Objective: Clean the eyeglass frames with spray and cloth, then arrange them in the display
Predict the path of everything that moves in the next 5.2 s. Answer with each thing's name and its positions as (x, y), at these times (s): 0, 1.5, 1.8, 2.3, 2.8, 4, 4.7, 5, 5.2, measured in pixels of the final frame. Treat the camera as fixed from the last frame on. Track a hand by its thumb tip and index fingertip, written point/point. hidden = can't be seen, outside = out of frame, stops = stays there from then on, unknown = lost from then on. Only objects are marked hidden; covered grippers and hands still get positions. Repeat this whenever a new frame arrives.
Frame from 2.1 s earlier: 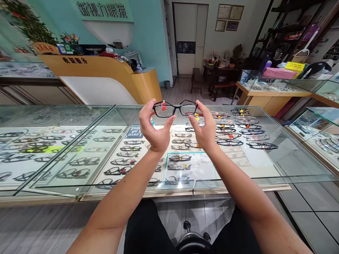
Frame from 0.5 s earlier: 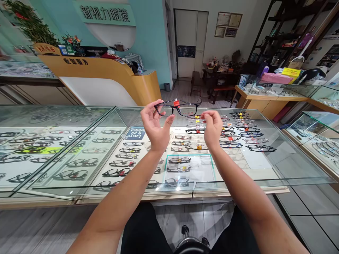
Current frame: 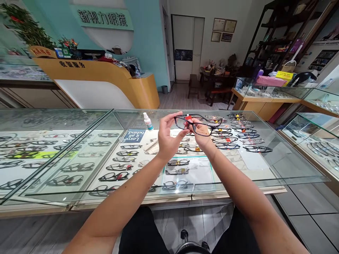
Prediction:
black rectangular eyeglasses: (194, 126) (181, 116) (181, 115) (182, 116) (186, 117) (196, 140) stops
left hand: (191, 133)/(178, 115) (183, 125)/(162, 109) (183, 125)/(162, 109) (181, 121)/(165, 109) (181, 120)/(170, 109) (172, 124)/(170, 123) (180, 124)/(180, 124) (181, 124)/(183, 124) (182, 121)/(183, 122)
right hand: (187, 119)/(186, 127) (201, 112)/(196, 112) (202, 111)/(196, 111) (201, 111)/(193, 112) (203, 111)/(196, 115) (199, 128)/(199, 130) (197, 138)/(197, 139) (196, 137)/(198, 139) (202, 127)/(197, 127)

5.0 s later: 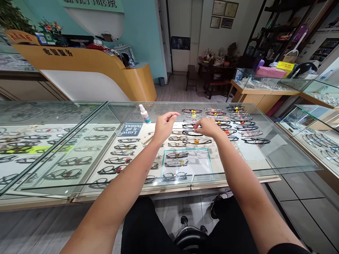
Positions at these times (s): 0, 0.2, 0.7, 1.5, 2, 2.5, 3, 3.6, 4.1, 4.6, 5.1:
black round eyeglasses: (193, 126) (193, 126) (193, 126) (193, 126) (193, 126) (193, 125) (191, 118) (187, 119) (179, 119) (179, 118) (182, 119)
left hand: (178, 116)/(180, 116) (179, 113)/(181, 114) (184, 119)/(186, 118) (184, 120)/(183, 122) (183, 119)/(182, 121) (180, 116)/(175, 117) (180, 114)/(174, 115) (175, 112)/(171, 114) (177, 117)/(170, 117) (183, 120)/(180, 120) (186, 122)/(181, 121)
right hand: (194, 130)/(196, 131) (200, 119)/(195, 120) (198, 122)/(194, 127) (195, 122)/(195, 127) (194, 121)/(195, 126) (193, 121)/(195, 127) (193, 115)/(192, 117) (189, 115)/(188, 117) (185, 116)/(179, 117) (185, 115)/(178, 118) (180, 118)/(184, 123)

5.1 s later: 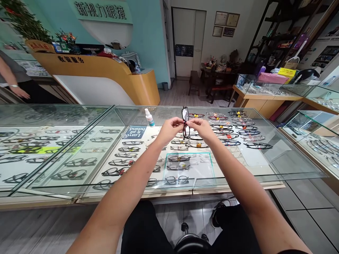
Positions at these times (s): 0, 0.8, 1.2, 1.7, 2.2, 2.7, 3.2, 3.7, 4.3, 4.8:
black round eyeglasses: (186, 123) (193, 120) (197, 119) (192, 122) (188, 126) (191, 121) (200, 113) (205, 108) (191, 119) (190, 123)
left hand: (189, 126)/(184, 125) (183, 121)/(180, 120) (170, 114)/(167, 114) (191, 127)/(189, 123) (189, 133)/(187, 126) (188, 131)/(183, 128) (187, 127)/(181, 125) (186, 124)/(182, 124) (187, 119)/(185, 121) (187, 124)/(184, 125)
right hand: (183, 122)/(188, 127) (193, 116)/(192, 119) (197, 114)/(197, 117) (193, 119)/(192, 121) (189, 123)/(190, 127) (193, 118)/(194, 122) (200, 111)/(201, 113) (205, 107)/(205, 109) (192, 118)/(194, 122) (189, 122)/(192, 125)

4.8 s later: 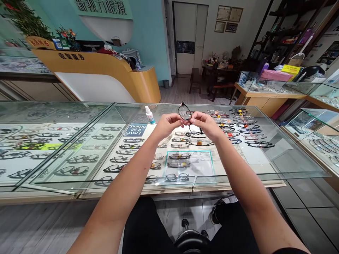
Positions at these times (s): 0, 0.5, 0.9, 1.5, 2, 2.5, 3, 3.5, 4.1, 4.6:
black round eyeglasses: (190, 120) (191, 120) (192, 119) (189, 118) (195, 113) (196, 113) (193, 115) (186, 120) (190, 115) (189, 115)
small white spray bottle: (149, 115) (149, 115) (149, 115) (149, 115) (149, 115) (151, 113) (161, 115) (171, 119) (180, 121) hidden
left hand: (187, 121)/(184, 123) (183, 125)/(185, 126) (188, 123)/(184, 124) (183, 117)/(178, 119) (135, 100)/(136, 109) (160, 115)/(156, 114) (152, 96)/(166, 121) (176, 110)/(175, 123) (185, 120)/(179, 129) unknown
right hand: (189, 120)/(192, 122) (189, 120)/(192, 123) (192, 118)/(194, 123) (189, 118)/(192, 122) (195, 111)/(196, 117) (197, 109)/(197, 114) (193, 113)/(196, 116) (184, 121)/(187, 121) (190, 115)/(192, 117) (189, 114)/(192, 117)

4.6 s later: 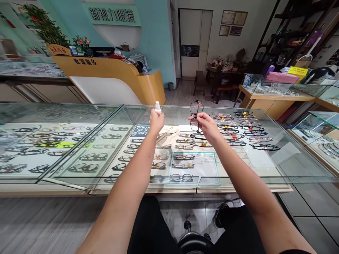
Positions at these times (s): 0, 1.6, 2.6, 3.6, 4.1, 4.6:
black round eyeglasses: (195, 116) (197, 116) (202, 114) stops
beige cleaning cloth: (167, 137) (172, 132) (191, 127) (191, 129) (192, 129) (195, 129)

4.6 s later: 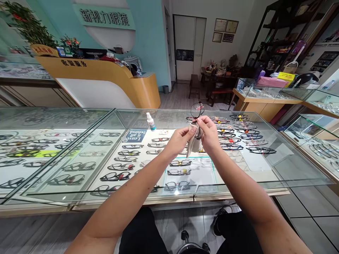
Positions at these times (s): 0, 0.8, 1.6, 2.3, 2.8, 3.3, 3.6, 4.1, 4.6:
black round eyeglasses: (197, 120) (195, 120) (184, 115) (190, 118) (190, 119) (188, 118) (187, 117) (187, 117) (191, 120)
beige cleaning cloth: (193, 138) (190, 138) (181, 130) (187, 135) (184, 131) (185, 132) (184, 133) (184, 133) (188, 135)
left hand: (200, 127)/(194, 138) (200, 132)/(196, 133) (184, 117)/(180, 126) (190, 124)/(187, 129) (190, 123)/(183, 127) (190, 121)/(181, 130) (186, 119)/(182, 128) (191, 123)/(184, 127) (196, 129)/(192, 130)
right hand: (197, 118)/(198, 122) (196, 119)/(195, 123) (197, 132)/(196, 119) (198, 133)/(200, 119) (191, 131)/(196, 121) (188, 131)/(195, 125) (187, 129)/(196, 126) (190, 127)/(196, 128) (192, 122)/(191, 125)

